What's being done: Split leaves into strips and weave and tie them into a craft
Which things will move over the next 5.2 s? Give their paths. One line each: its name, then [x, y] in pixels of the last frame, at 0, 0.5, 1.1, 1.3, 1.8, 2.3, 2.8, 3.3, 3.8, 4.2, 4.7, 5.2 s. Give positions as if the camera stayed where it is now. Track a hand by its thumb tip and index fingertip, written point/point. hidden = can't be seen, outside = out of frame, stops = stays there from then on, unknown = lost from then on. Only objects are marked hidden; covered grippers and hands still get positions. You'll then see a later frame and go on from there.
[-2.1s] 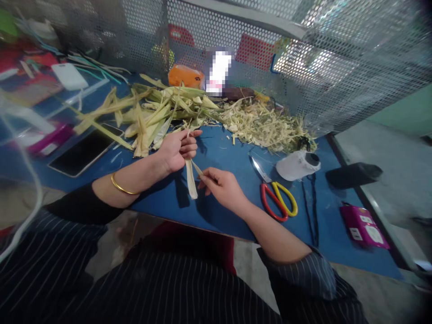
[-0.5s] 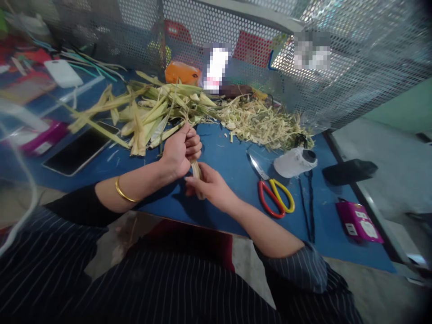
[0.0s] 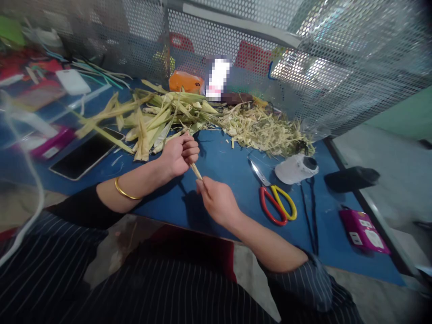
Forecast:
bundle of pale leaf strips: [194, 168] [196, 166] [192, 164] [192, 166] [194, 162] [185, 172] [193, 183] [197, 179] [206, 177] [212, 162] [194, 171] [196, 178]
left hand: [192, 134]/[183, 142] [196, 132]/[196, 136] [190, 130]/[177, 137] [189, 130]/[177, 137] [186, 127]/[178, 136] [200, 133]/[190, 145] [235, 174]/[222, 176] [236, 157]/[232, 168] [233, 149]/[232, 158] [216, 138]/[220, 140] [207, 139]/[210, 139] [217, 152]/[221, 156]
right hand: [199, 180]/[200, 193] [201, 177]/[202, 191] [206, 167]/[193, 186] [217, 159]/[192, 182] [199, 176]/[201, 188] [206, 172]/[206, 170] [229, 160]/[225, 156] [238, 154]/[236, 159] unknown

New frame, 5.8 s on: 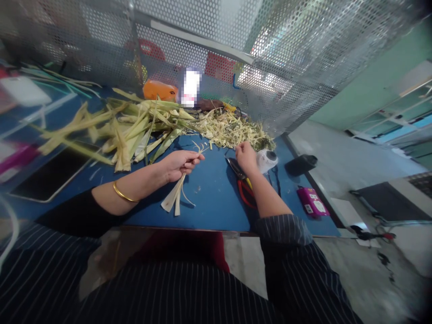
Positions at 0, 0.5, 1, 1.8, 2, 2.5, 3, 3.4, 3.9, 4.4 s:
red and yellow handled scissors: [242, 180] [242, 180] [242, 180] [242, 180] [242, 180] [246, 187] [240, 189] [233, 176] [245, 186] [238, 177]
white thread spool: [267, 160] [267, 160] [267, 160] [250, 154] [253, 152] stops
length of white thread: hidden hidden [214, 164] [209, 155] stops
right hand: [238, 148]/[236, 149] [216, 155]/[215, 156] [192, 188]/[190, 187] [250, 153]/[255, 141] [262, 157]/[271, 148] [257, 202]/[253, 182] [237, 192]/[232, 188] [231, 170]/[227, 177] [242, 183]/[234, 185] [229, 175]/[230, 181]

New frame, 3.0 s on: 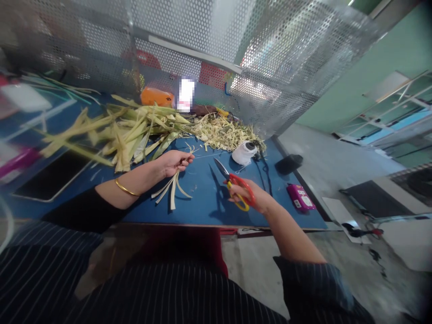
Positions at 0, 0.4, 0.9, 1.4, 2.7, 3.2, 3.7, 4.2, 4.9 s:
bundle of pale leaf strips: [176, 176] [176, 177] [177, 175] [176, 175] [179, 175] [178, 174] [178, 174] [164, 176] [177, 174]
red and yellow handled scissors: [232, 183] [224, 169] [235, 178] [230, 172] [227, 184] stops
right hand: [231, 187]/[227, 185] [224, 168]/[222, 175] [235, 179]/[228, 183] [223, 173]/[225, 179] [200, 153]/[196, 159] [201, 157]/[201, 162] [206, 154]/[206, 159] [207, 154]/[206, 158] [215, 147]/[216, 154]

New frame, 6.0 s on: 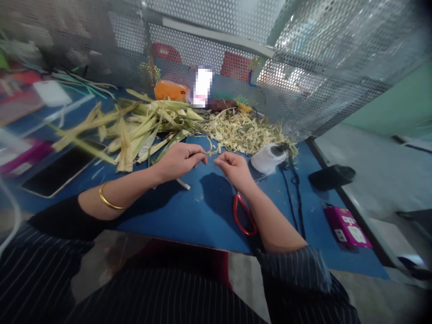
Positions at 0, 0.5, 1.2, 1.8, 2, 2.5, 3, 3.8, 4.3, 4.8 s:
bundle of pale leaf strips: [178, 180] [164, 165] [159, 162] [151, 163] [161, 159] [157, 158] [212, 166] [176, 182] [189, 180] [193, 183]
length of white thread: [211, 158] [214, 172] [203, 171] [202, 162] [205, 175] [205, 161] [214, 166] [212, 161] [210, 159] [201, 168]
left hand: [203, 156]/[205, 165] [205, 181]/[205, 189] [196, 171]/[195, 175] [198, 156]/[199, 160] [196, 178]/[196, 183] [201, 153]/[202, 159] [210, 169]/[210, 175] [211, 160]/[211, 166] [204, 159]/[207, 160] [207, 159]/[211, 161]
right hand: [215, 160]/[219, 166] [215, 160]/[218, 166] [211, 172]/[209, 178] [206, 171]/[206, 179] [211, 171]/[209, 178] [208, 167]/[208, 175] [214, 160]/[217, 168] [211, 160]/[214, 169] [215, 161]/[213, 158] [201, 169]/[200, 171]

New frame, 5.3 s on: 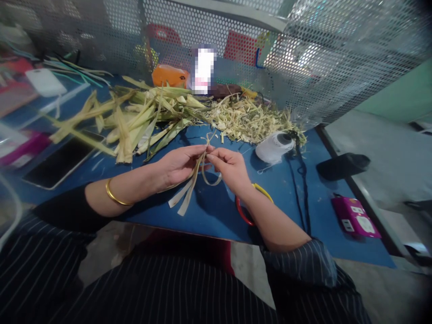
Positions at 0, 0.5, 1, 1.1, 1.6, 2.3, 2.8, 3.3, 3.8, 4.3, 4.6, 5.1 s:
bundle of pale leaf strips: [195, 174] [190, 171] [195, 175] [196, 175] [197, 174] [193, 174] [192, 170] [191, 175] [197, 200] [199, 198] [199, 199] [198, 194]
length of white thread: [206, 155] [208, 151] [213, 154] [217, 151] [217, 152] [213, 154] [209, 156] [210, 156] [202, 171] [206, 171] [208, 169] [205, 167]
left hand: [207, 149]/[211, 149] [207, 147]/[211, 148] [215, 155]/[216, 157] [219, 160]/[217, 157] [212, 168]/[215, 169] [213, 161]/[210, 165] [209, 159]/[207, 162] [204, 168]/[204, 167] [199, 170]/[200, 167] [202, 176]/[206, 165] [201, 173]/[205, 170] [199, 161]/[200, 163]
right hand: [208, 155]/[210, 164] [212, 152]/[213, 157] [215, 147]/[215, 152] [219, 144]/[220, 150] [218, 143]/[218, 151] [214, 152]/[212, 154] [216, 154]/[213, 155] [217, 156]/[212, 158] [206, 171]/[205, 174] [205, 171]/[207, 174] [209, 170]/[209, 173] [207, 168]/[207, 172]

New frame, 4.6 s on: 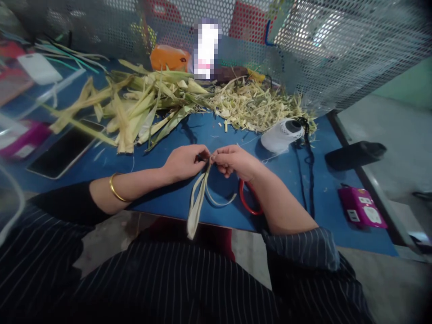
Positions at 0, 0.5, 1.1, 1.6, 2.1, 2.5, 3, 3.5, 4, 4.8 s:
bundle of pale leaf strips: [202, 189] [201, 184] [199, 180] [199, 187] [199, 188] [202, 184] [201, 189] stops
left hand: [204, 163]/[208, 160] [202, 151]/[203, 153] [202, 147]/[207, 142] [209, 161]/[216, 164] [210, 162]/[209, 165] [208, 144]/[207, 146] [209, 158]/[213, 154] [208, 161]/[210, 161] [209, 157]/[208, 160] [211, 154]/[211, 154]
right hand: [212, 160]/[212, 163] [210, 158]/[210, 162] [211, 155]/[210, 158] [211, 157]/[213, 158] [209, 158]/[215, 159] [210, 156]/[209, 158] [209, 158]/[212, 163] [213, 158]/[212, 160] [213, 152]/[215, 155] [209, 148]/[212, 152]

